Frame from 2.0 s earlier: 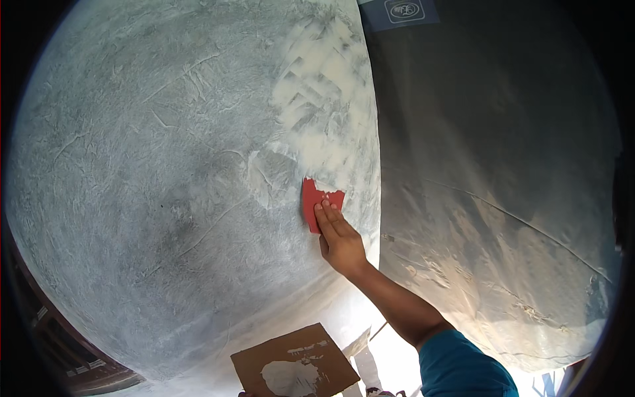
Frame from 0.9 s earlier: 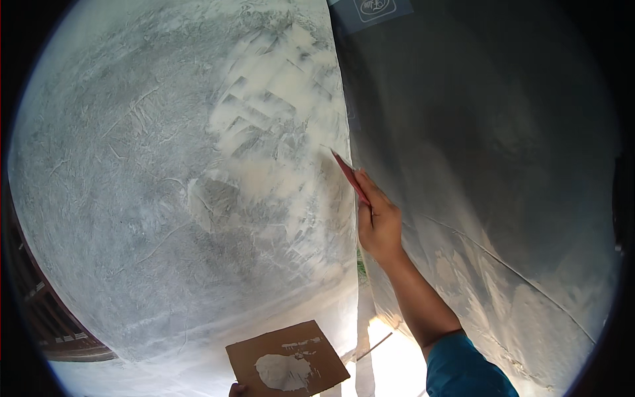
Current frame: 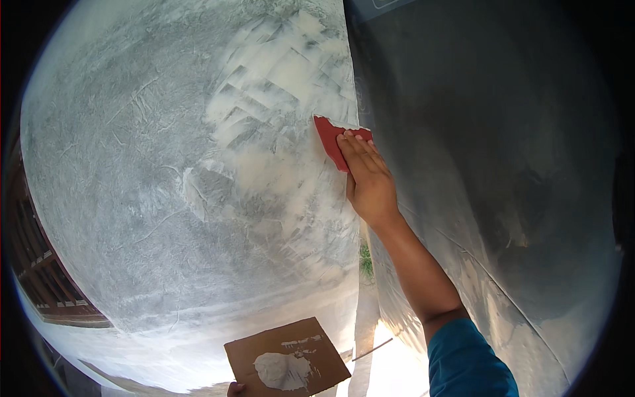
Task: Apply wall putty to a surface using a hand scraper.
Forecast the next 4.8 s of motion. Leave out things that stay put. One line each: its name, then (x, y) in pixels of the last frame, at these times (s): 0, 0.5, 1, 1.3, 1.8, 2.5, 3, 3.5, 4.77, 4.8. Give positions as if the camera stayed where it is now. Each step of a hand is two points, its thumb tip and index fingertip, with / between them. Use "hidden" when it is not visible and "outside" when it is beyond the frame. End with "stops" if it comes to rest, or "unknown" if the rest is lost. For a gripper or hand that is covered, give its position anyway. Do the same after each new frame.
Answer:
red plastic scraper: (339, 141) (321, 197) (258, 245) (295, 78) (231, 118) (229, 149) (268, 152) (269, 298) (329, 352) (331, 349)
cardboard palette with putty: (287, 362) (288, 363) (288, 361) (286, 360) (282, 363) (247, 373) (241, 377) (242, 379) (282, 356) (282, 356)
left hand: (237, 385)/(250, 373) (236, 384)/(250, 373) (241, 381)/(254, 370) (241, 383)/(253, 372) (237, 388)/(250, 376) (202, 392)/(216, 381) (195, 390)/(210, 380) (193, 383)/(213, 372) (242, 370)/(257, 361) (242, 370)/(257, 360)
right hand: (352, 171)/(343, 140) (335, 219)/(323, 193) (264, 266)/(251, 241) (297, 104)/(296, 73) (236, 146)/(230, 109) (236, 180)/(222, 151) (274, 183)/(261, 151) (280, 321)/(274, 297) (338, 362)/(337, 342) (339, 361)/(339, 341)

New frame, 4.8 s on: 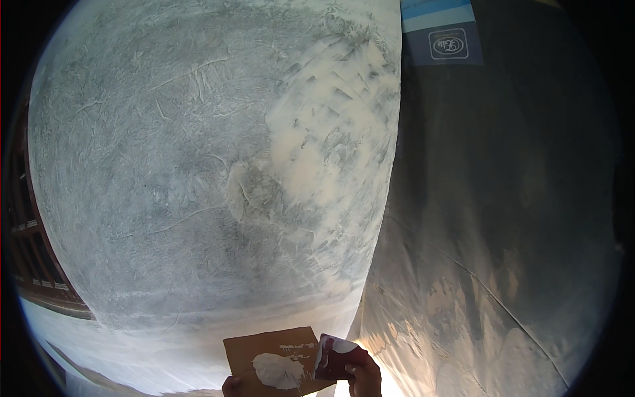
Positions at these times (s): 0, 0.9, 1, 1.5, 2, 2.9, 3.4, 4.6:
red plastic scraper: (338, 358) (297, 372) (295, 373) (296, 373) (294, 376) (313, 363) (329, 339) (315, 359)
cardboard palette with putty: (276, 365) (274, 355) (273, 355) (277, 355) (277, 359) (278, 361) (276, 365) (255, 364)
left hand: (234, 378)/(249, 368) (232, 362)/(262, 351) (232, 362)/(264, 350) (233, 363)/(262, 353) (232, 366)/(261, 355) (227, 366)/(256, 357) (223, 383)/(248, 367) outside/(236, 362)
right hand: (346, 369)/(346, 350) (320, 372)/(308, 366) (314, 376)/(303, 368) (313, 378)/(304, 367) (311, 382)/(300, 370) (334, 360)/(319, 355) (342, 340)/(333, 331) (326, 354)/(318, 340)

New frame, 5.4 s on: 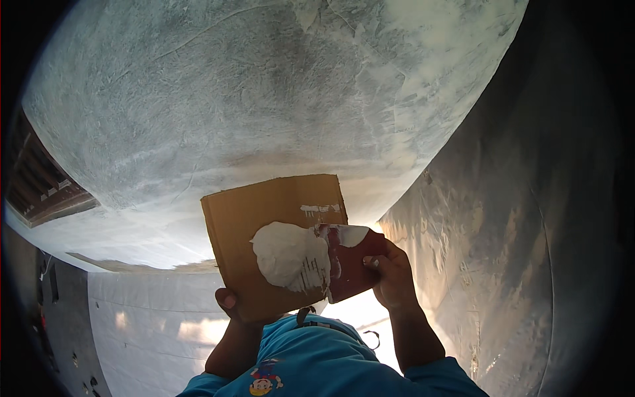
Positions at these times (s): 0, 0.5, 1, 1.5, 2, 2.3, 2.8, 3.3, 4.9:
red plastic scraper: (354, 261) (359, 247) (357, 244) (355, 252) (350, 269) (385, 260) (413, 181) (382, 20) (274, 57)
cardboard palette with putty: (279, 247) (281, 245) (284, 246) (286, 246) (290, 240) (296, 236) (273, 217) (257, 218) (248, 224)
left hand: (223, 297)/(257, 249) (225, 295)/(262, 244) (223, 295)/(259, 245) (220, 290)/(258, 239) (222, 281)/(258, 236) (228, 267)/(257, 234) (195, 228)/(229, 201) (188, 219)/(221, 199) (182, 220)/(215, 203)
right hand: (367, 262)/(360, 240) (373, 249)/(369, 227) (371, 244)/(364, 221) (372, 250)/(361, 227) (366, 266)/(354, 245) (401, 264)/(392, 236) (433, 199)/(435, 171) (385, 61)/(395, 29) (295, 93)/(293, 42)

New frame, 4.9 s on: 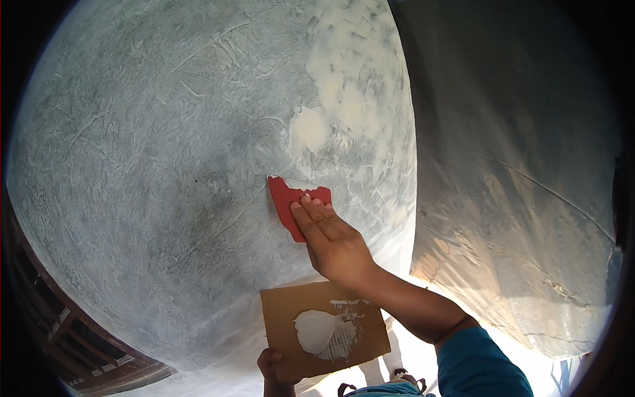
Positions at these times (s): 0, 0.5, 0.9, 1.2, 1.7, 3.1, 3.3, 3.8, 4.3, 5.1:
red plastic scraper: (297, 206) (294, 222) (300, 219) (333, 145) (326, 175) (308, 148) (292, 172) (302, 205) (320, 213) (335, 123)
right hand: (320, 223)/(307, 192) (320, 235)/(299, 209) (314, 241)/(298, 214) (340, 181)/(336, 147) (338, 202)/(329, 173) (330, 186)/(318, 145) (304, 202)/(290, 170) (316, 230)/(300, 201) (333, 234)/(316, 211) (352, 162)/(344, 126)

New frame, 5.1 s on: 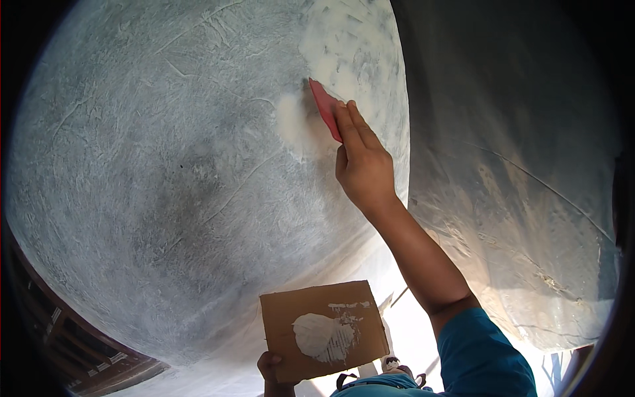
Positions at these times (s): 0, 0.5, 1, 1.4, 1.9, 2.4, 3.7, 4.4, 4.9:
red plastic scraper: (328, 111) (301, 120) (327, 142) (351, 145) (396, 242) (409, 254) (390, 358) (363, 381) (380, 342)
cardboard palette with putty: (323, 330) (321, 333) (319, 335) (321, 335) (346, 324) (362, 309) (351, 356) (337, 371) (330, 367)
left hand: (266, 356)/(285, 330) (266, 362)/(285, 335) (265, 363)/(285, 337) (270, 364)/(287, 340) (298, 356)/(314, 334) (322, 348)/(332, 321) (295, 388)/(322, 356) (290, 392)/(317, 364) (290, 393)/(314, 364)
right hand: (344, 152)/(338, 114) (320, 162)/(308, 123) (338, 182)/(327, 147) (362, 179)/(355, 147) (406, 257)/(400, 241) (422, 259)/(411, 247) (415, 341)/(400, 347) (383, 370)/(370, 373) (398, 332)/(382, 334)

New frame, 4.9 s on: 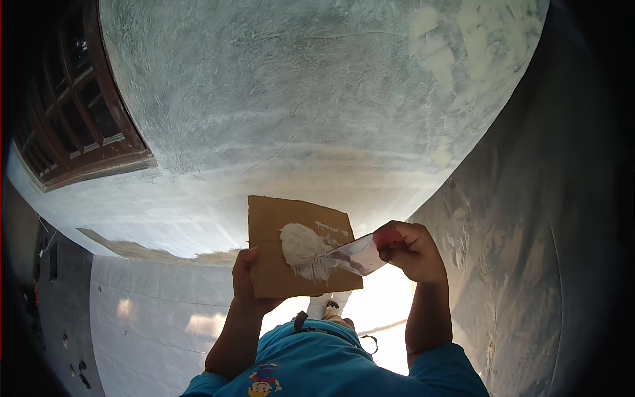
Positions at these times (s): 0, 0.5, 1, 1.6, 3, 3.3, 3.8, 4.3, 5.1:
red plastic scraper: (363, 253) (392, 243) (406, 220) (425, 209) (441, 179) (461, 116) (411, 123) (393, 122) (451, 84)
cardboard palette with putty: (303, 248) (312, 259) (326, 242) (365, 219) (346, 226) (320, 227) (289, 223) (299, 223) (304, 221)
left hand: (251, 247)/(291, 237) (250, 260)/(283, 248) (263, 249)/(292, 230) (305, 214)/(341, 204) (282, 228)/(313, 212) (257, 224)/(287, 209) (223, 219)/(252, 207) (233, 216)/(260, 203) (240, 221)/(265, 210)
right hand: (383, 256)/(372, 246) (407, 250)/(394, 227) (418, 226)/(408, 207) (432, 219)/(435, 205) (445, 193)/(446, 179) (457, 142)/(470, 121) (403, 148)/(418, 121) (389, 145)/(397, 120) (433, 111)/(451, 85)

